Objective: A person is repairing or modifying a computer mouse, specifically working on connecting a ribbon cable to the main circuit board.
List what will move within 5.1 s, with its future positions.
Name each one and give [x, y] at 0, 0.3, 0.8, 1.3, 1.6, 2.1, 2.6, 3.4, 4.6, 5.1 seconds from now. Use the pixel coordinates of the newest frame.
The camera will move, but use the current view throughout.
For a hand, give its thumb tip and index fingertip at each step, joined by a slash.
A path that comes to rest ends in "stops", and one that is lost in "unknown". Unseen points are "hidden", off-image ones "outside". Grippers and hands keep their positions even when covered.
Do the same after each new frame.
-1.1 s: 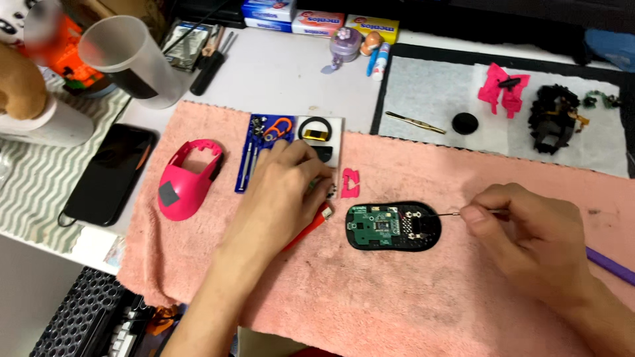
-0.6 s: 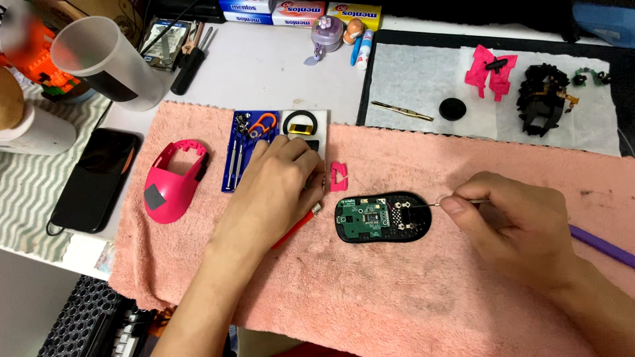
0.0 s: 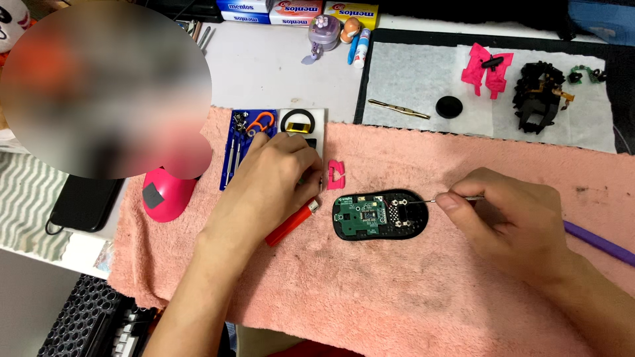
small silver precision screwdriver: [454, 199] [455, 198] [449, 237] [432, 246] [426, 249] [418, 244] [414, 236] [407, 233] hidden hidden
tiny black screw: hidden hidden [377, 223] [380, 238] [374, 240] [367, 236] [370, 233] [356, 230] hidden hidden
left hand: [316, 179]/[313, 179] [311, 179]/[309, 171] [372, 223]/[375, 229] [374, 236]/[377, 243] [366, 238]/[369, 244] [359, 239]/[363, 241] [366, 240]/[367, 238] [356, 234]/[350, 236] [352, 224]/[352, 219] [359, 213]/[358, 208]
right hand: [447, 195]/[459, 209] [447, 193]/[459, 206] [425, 239]/[423, 237] [417, 244]/[416, 240] [407, 246]/[410, 243] [407, 239]/[404, 237] [402, 238]/[400, 230] [404, 231]/[397, 226] [401, 199]/[375, 225] [407, 189]/[387, 214]

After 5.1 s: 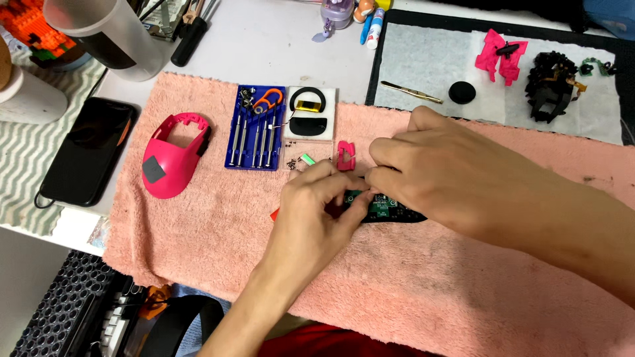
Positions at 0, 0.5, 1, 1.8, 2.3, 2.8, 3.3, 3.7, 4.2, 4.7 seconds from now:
left hand: [371, 194]/[371, 189] [366, 198]/[380, 189] [361, 205]/[380, 186] [359, 207]/[376, 191] [359, 206]/[378, 192] [357, 205]/[374, 192] [358, 204]/[373, 189] [357, 203]/[374, 193] [354, 205]/[351, 219] [339, 207]/[353, 184]
right hand: [422, 172]/[399, 197] [398, 179]/[397, 198] [402, 170]/[398, 192] [402, 167]/[403, 189] [393, 173]/[398, 189] [389, 171]/[399, 187] [391, 171]/[399, 188] [393, 167]/[408, 191] [365, 187]/[425, 190] [407, 164]/[412, 192]

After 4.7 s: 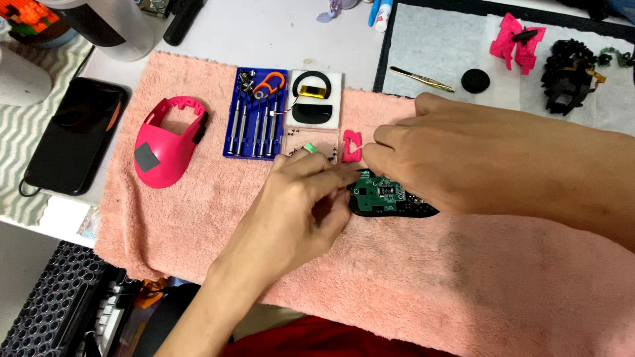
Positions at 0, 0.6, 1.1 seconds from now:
left hand: [347, 198]/[362, 174] [371, 209]/[356, 180] [373, 215]/[356, 163]
right hand: [419, 155]/[423, 184] [386, 169]/[402, 185] [407, 167]/[408, 191]

